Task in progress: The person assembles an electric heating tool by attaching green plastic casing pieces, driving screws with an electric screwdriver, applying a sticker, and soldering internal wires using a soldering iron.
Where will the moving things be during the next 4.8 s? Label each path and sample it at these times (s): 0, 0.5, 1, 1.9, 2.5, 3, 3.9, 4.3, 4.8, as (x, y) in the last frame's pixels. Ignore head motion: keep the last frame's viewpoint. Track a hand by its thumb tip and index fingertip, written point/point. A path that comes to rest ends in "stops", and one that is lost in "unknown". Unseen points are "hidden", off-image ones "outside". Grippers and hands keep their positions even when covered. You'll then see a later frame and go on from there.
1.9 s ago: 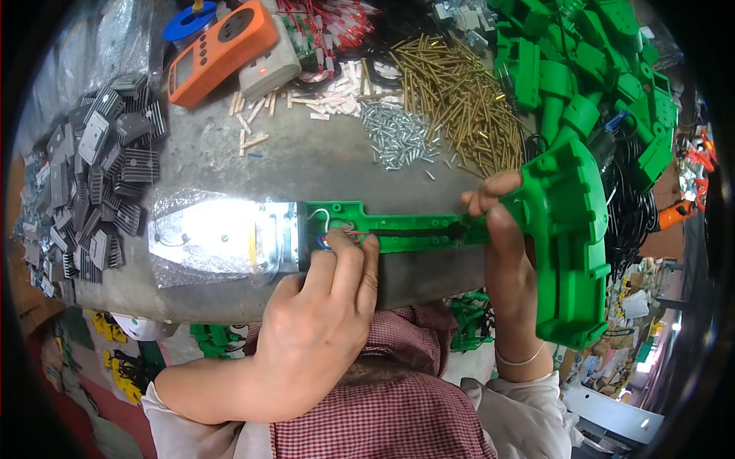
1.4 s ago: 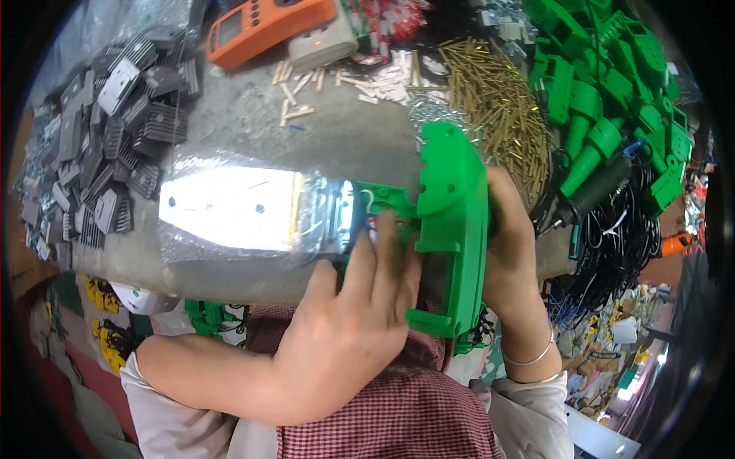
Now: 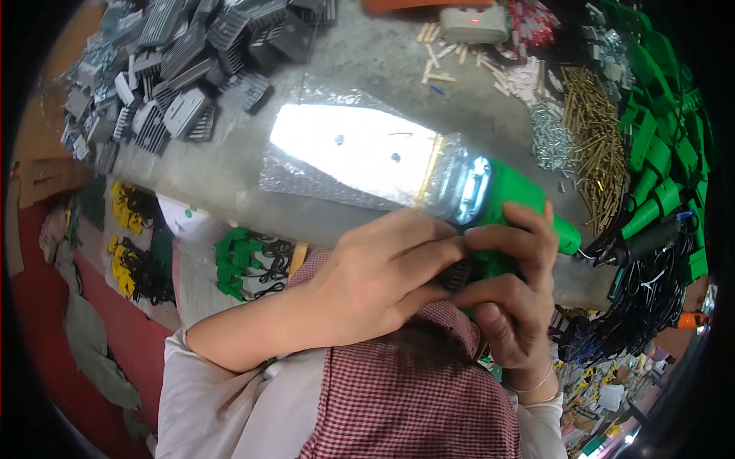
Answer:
heating tool with wrapped plate and green handle: (442, 178) (455, 186) (520, 203) (490, 175) (484, 202) (429, 197) (476, 193) (507, 199) (507, 199)
green plastic casing half: (511, 212) (509, 198) (503, 227) (486, 213) (496, 230) (471, 261) (505, 238) stops
left hand: (429, 289)/(456, 249) (428, 283)/(464, 244) (452, 298)/(499, 231) (428, 284)/(474, 235) (383, 204)/(444, 117) (398, 207)/(446, 129) (483, 213)/(490, 183) (503, 156)/(520, 147) (510, 160)/(533, 155)
right hand: (462, 309)/(463, 299) (452, 292)/(462, 276) (510, 283)/(502, 273) (496, 293)/(494, 273) (541, 268)/(537, 230) (480, 175)/(508, 103) (562, 196)/(565, 202) (562, 190)/(574, 191) (567, 193)/(572, 185)

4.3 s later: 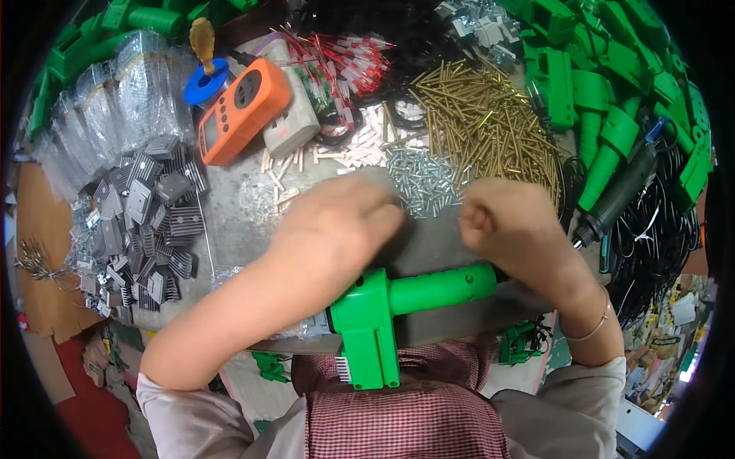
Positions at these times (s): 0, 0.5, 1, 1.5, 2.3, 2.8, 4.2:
heating tool with wrapped plate and green handle: (322, 312) (322, 312) (322, 312) (322, 312) (322, 312) (322, 312) (345, 313)
green plastic casing half: (370, 316) (370, 316) (370, 316) (370, 316) (370, 316) (370, 316) (397, 322)
left hand: (372, 233)/(384, 216) (360, 247)/(376, 234) (343, 285)/(353, 270) (413, 219)/(412, 211) (363, 398)/(357, 382) (362, 397)/(356, 384) (418, 317)/(444, 279)
right hand: (472, 216)/(481, 214) (480, 215)/(479, 206) (479, 268)/(474, 258) (484, 305)/(489, 293) (494, 199)/(491, 186) (419, 396)/(418, 392) (520, 221)/(515, 211)

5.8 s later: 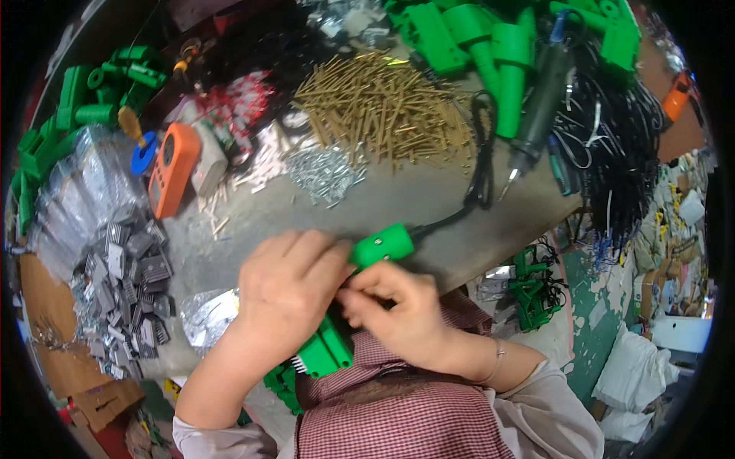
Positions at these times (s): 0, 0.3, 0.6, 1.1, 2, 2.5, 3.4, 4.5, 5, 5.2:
heating tool with wrapped plate and green handle: (270, 301) (263, 300) (277, 297) (273, 299) (283, 300) (286, 302) (293, 295) (270, 264) (283, 262) (285, 266)
green plastic casing half: (324, 321) (319, 309) (331, 311) (319, 285) (313, 289) (316, 289) (341, 277) (315, 246) (328, 243) (327, 241)
black electric screwdriver: (541, 106) (541, 106) (549, 93) (572, 163) (433, 225) (434, 265) (201, 284) (290, 422) (362, 392) (339, 397)
left hand: (340, 271)/(342, 250) (304, 252)/(317, 234) (340, 266)/(331, 234) (380, 282)/(375, 244) (381, 279)/(376, 252) (383, 276)/(377, 249) (364, 344)/(373, 316) (333, 301)/(336, 269) (354, 304)/(347, 271) (353, 301)/(348, 271)
right hand: (341, 296)/(350, 294) (452, 238)/(455, 197) (522, 122)/(569, 87) (666, 149)/(568, 13) (551, 282)/(473, 118) (531, 272)/(489, 214) (160, 413)/(175, 219) outside/(246, 439) outside/(337, 451) outside/(322, 423)

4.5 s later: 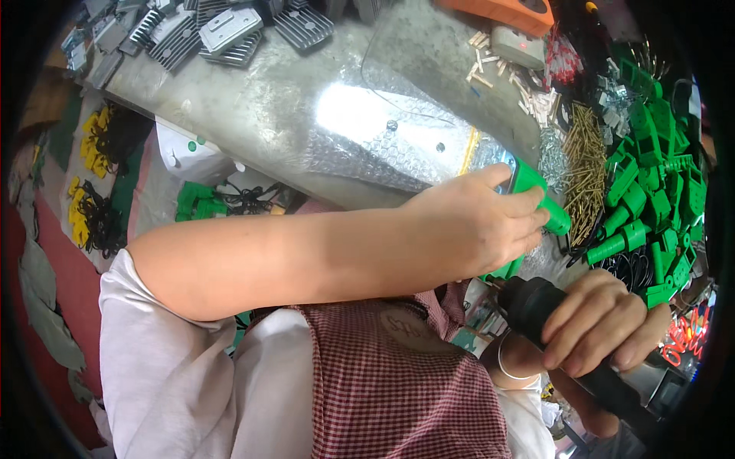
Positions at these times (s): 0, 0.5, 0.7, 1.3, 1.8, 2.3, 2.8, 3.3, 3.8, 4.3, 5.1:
heating tool with wrapped plate and green handle: (477, 155) (476, 163) (475, 167) (475, 179) (459, 177) (462, 186) (466, 186) (464, 181) (458, 185) (466, 185) (445, 179)
green plastic casing half: (528, 195) (523, 198) (524, 196) (525, 211) (511, 209) (512, 211) (511, 209) (517, 206) (509, 214) (514, 209) (499, 209)
black electric screwdriver: (574, 350) (595, 333) (594, 329) (622, 254) (597, 242) (590, 241) (591, 243) (590, 267) (581, 267) (580, 268) (579, 260)
left hand: (503, 242)/(533, 228) (494, 253)/(523, 232) (500, 252)/(522, 233) (483, 243)/(507, 162) (458, 217)/(483, 149) (465, 228)/(488, 158) (471, 237)/(486, 158) (468, 215)/(495, 146) (461, 223)/(483, 153) (475, 226)/(483, 155) (461, 227)/(483, 165)
right hand: (621, 377)/(625, 353) (628, 384)/(638, 357) (582, 423)/(622, 347) (657, 275)/(654, 243) (627, 261)/(624, 233) (624, 257)/(616, 236) (627, 257)/(617, 239) (625, 287)/(621, 260) (614, 285)/(606, 267) (616, 285)/(608, 268) (615, 278)/(605, 262)

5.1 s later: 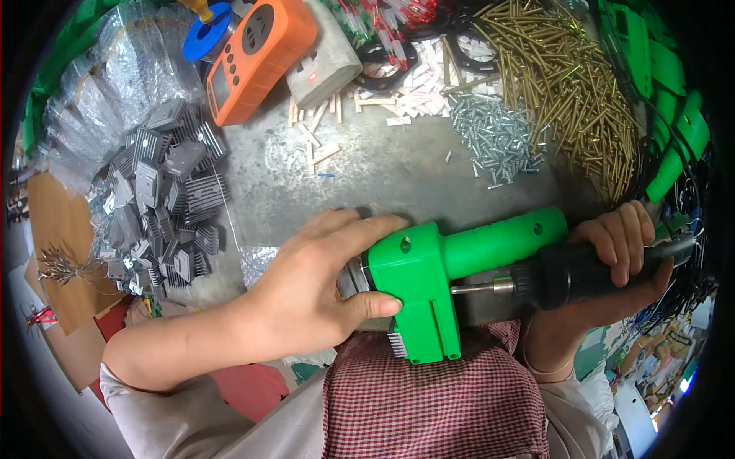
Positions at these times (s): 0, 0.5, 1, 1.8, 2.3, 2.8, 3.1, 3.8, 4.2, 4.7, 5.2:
heating tool with wrapped plate and green handle: (358, 273) (377, 269) (351, 259) (351, 259) (351, 259) (351, 259) (351, 259) (379, 256) (443, 265) (231, 385) (292, 310)
green plastic casing half: (419, 279) (420, 284) (377, 327) (377, 327) (377, 327) (377, 327) (377, 327) (433, 320) (448, 390) (224, 389) (292, 316)
black electric screwdriver: (591, 272) (590, 275) (692, 183) hidden hidden hidden (684, 201) stops
left hand: (386, 312)/(398, 225) (401, 302)/(404, 220) (316, 348)/(289, 342) (258, 319)/(250, 295) (250, 307)/(243, 297) (250, 306)/(236, 286) (201, 319)/(198, 312) (445, 302)/(449, 249) (536, 280)/(666, 167) (141, 429)/(124, 418) (276, 322)/(274, 321)
right hand: (673, 260)/(652, 238) (670, 258)/(655, 237) (695, 196)/(706, 179) (272, 341)/(242, 332) (240, 314)/(231, 309) (270, 324)/(273, 318) (524, 306)/(529, 305) (618, 239)/(635, 200) unknown

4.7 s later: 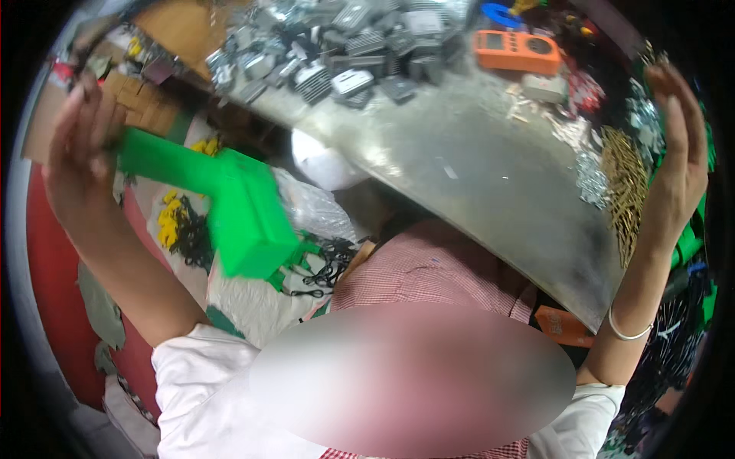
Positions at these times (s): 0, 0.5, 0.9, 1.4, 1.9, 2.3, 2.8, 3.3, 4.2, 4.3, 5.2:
heating tool with wrapped plate and green handle: (258, 204) (273, 247) hidden hidden hidden hidden hidden hidden hidden hidden hidden
green plastic casing half: (235, 207) (269, 252) hidden hidden hidden hidden hidden hidden hidden hidden hidden
wrapped heating plate with white wires: hidden hidden outside outside (528, 180) (491, 204) (483, 198) (498, 189) (490, 194) stops
black plastic ring: hidden hidden hidden hidden hidden hidden (609, 117) (595, 178) (567, 238) (567, 238) (540, 227)
left hand: (92, 132)/(96, 98) (251, 245)/(249, 243) (250, 174)/(251, 168) outside (525, 216)/(588, 181) (533, 269)/(580, 193) (510, 250)/(549, 200) (514, 238)/(563, 185) (516, 269)/(565, 215) (521, 273)/(570, 211) (522, 263)/(553, 222)
right hand: (674, 105)/(662, 67) (631, 165)/(623, 148) (605, 180)/(601, 173) (575, 202)/(575, 184) (592, 254)/(613, 214) (546, 250)/(562, 215) (614, 132)/(622, 133) (614, 203)/(614, 198) (596, 225)/(589, 215) (616, 232)/(611, 226) (666, 291)/(672, 287)

